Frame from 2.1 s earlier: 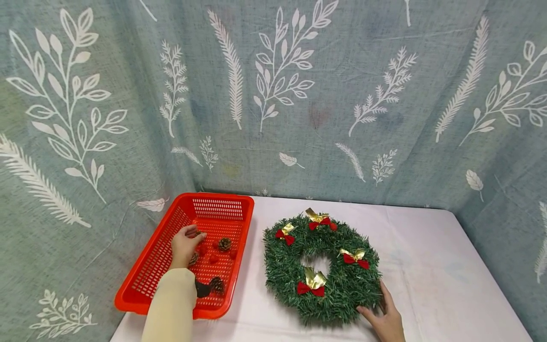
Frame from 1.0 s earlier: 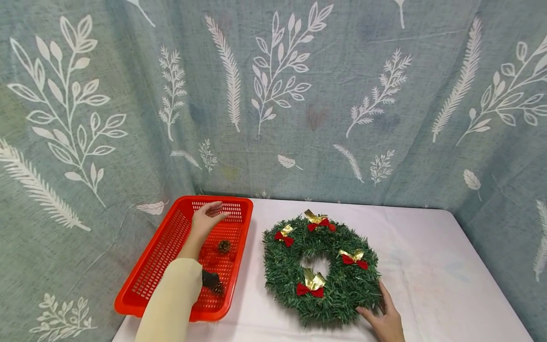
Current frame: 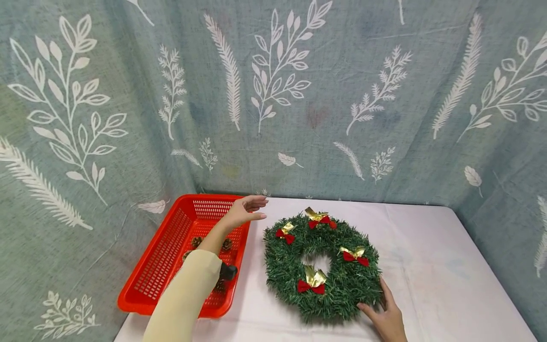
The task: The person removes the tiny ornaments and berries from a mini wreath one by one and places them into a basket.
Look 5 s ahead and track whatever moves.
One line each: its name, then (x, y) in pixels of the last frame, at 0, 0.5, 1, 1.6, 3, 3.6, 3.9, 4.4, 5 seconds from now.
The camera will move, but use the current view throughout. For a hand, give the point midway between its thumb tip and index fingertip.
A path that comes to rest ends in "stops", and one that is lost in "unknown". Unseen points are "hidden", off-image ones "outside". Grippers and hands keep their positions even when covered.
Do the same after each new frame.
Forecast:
small red berry: (332, 225) (332, 225) (332, 225) (332, 225) (329, 228) (327, 225) (323, 223) (318, 220) (308, 212)
left hand: (256, 207) (277, 209) (298, 214) (315, 215) (323, 229) (320, 226) (316, 224) (311, 220) (300, 214)

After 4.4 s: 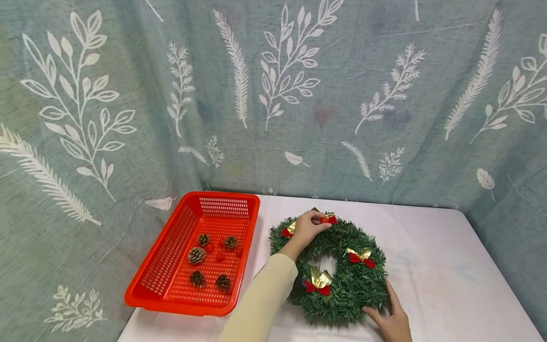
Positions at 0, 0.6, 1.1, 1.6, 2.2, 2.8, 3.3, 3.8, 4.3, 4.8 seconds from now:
small red berry: (325, 220) (315, 212) (295, 200) (271, 193) (246, 197) (225, 212) (215, 224) (212, 230) (217, 235) (220, 237)
left hand: (318, 221) (307, 214) (289, 202) (266, 194) (240, 197) (216, 212) (207, 222) (204, 228) stops

